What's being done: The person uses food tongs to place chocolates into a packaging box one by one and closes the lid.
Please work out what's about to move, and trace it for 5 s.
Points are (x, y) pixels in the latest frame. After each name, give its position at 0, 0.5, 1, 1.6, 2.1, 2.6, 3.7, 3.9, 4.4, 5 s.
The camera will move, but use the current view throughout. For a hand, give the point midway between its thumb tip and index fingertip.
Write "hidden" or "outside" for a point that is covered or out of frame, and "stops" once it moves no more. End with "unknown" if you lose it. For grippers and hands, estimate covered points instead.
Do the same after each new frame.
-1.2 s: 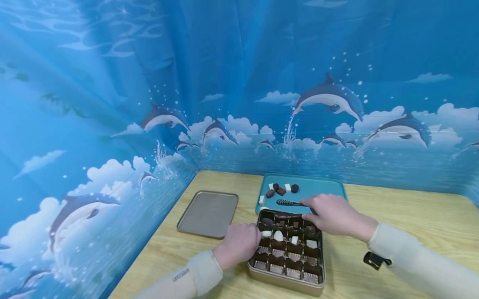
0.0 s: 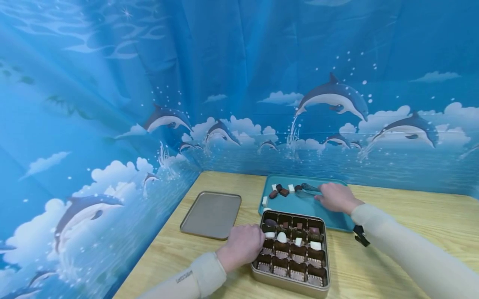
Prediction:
metal food tongs: (316, 192) (316, 192) (318, 194) (323, 196) (334, 207) (340, 236) (330, 224) (322, 210) (306, 196) (300, 192)
round dark chocolate: (298, 189) (300, 189) (302, 192) (307, 193) (313, 204) (313, 234) (317, 261) stops
right hand: (316, 196) (315, 194) (317, 197) (323, 199) (336, 209) (343, 240) (330, 225) (322, 211) (306, 199) (299, 195)

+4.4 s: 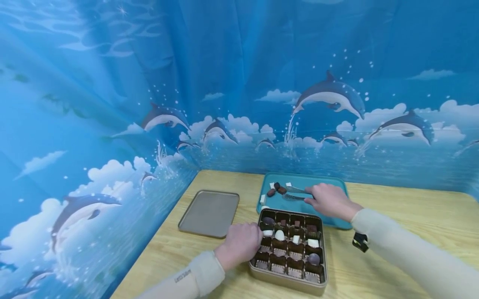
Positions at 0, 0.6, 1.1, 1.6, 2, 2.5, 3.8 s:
metal food tongs: (304, 194) (298, 190) (297, 190) (297, 192) (300, 194) (305, 196) (321, 244)
square brown chocolate: (282, 190) (282, 190) (283, 189) (284, 189) (286, 191) (288, 194) (294, 245)
right hand: (304, 197) (297, 193) (296, 193) (297, 195) (300, 196) (306, 197) (323, 247)

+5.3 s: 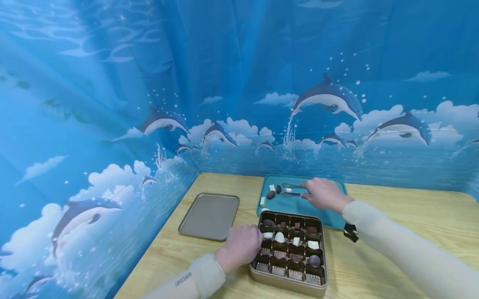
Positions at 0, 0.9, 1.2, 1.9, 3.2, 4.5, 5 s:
metal food tongs: (301, 190) (293, 188) (292, 188) (295, 190) (302, 226) (293, 200) (289, 194)
oval dark chocolate: (278, 189) (278, 189) (279, 187) (280, 188) (279, 227) (277, 253) (277, 253)
right hand: (299, 192) (292, 190) (291, 190) (294, 192) (302, 228) (294, 202) (289, 195)

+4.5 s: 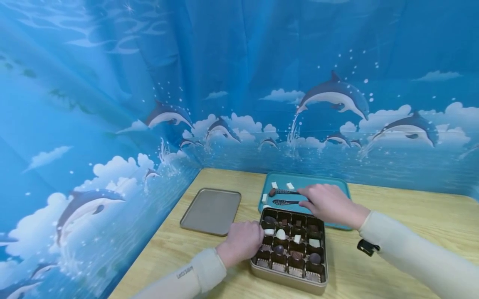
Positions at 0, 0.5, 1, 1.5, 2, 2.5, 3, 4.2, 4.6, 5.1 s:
metal food tongs: (296, 198) (292, 192) (289, 190) (288, 190) (292, 190) (297, 199) (299, 221) (311, 206) (296, 202) (285, 204)
oval brown chocolate: (272, 192) (272, 192) (272, 192) (273, 192) (275, 190) (276, 198) (274, 222) (265, 247) stops
right hand: (297, 199) (292, 193) (288, 192) (288, 192) (292, 192) (297, 201) (301, 222) (312, 210) (296, 206) (287, 210)

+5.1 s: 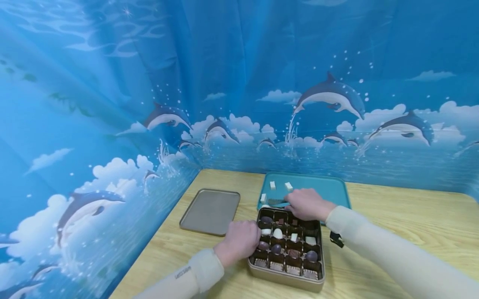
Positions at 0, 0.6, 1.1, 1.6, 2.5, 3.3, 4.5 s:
metal food tongs: (284, 203) (287, 200) (302, 201) (329, 235) (332, 248) (309, 188) (306, 189)
oval white chocolate: (265, 206) (269, 201) (278, 201) (297, 238) (311, 273) stops
right hand: (286, 210) (289, 204) (303, 202) (330, 238) (333, 248) (309, 191) (309, 195)

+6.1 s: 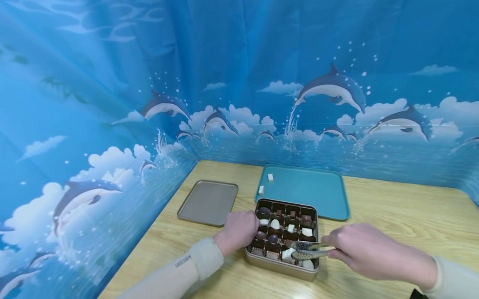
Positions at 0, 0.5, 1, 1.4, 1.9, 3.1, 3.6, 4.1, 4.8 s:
metal food tongs: (322, 250) (319, 237) (307, 199) (297, 184) (293, 181) (286, 178) (292, 180) (296, 187) (297, 188)
rectangular white chocolate: (270, 177) (270, 177) (270, 177) (270, 177) (270, 177) (270, 177) (273, 181) (280, 188) (276, 189)
right hand: (323, 251) (317, 238) (307, 202) (298, 192) (296, 191) (289, 184) (294, 185) (300, 195) (297, 192)

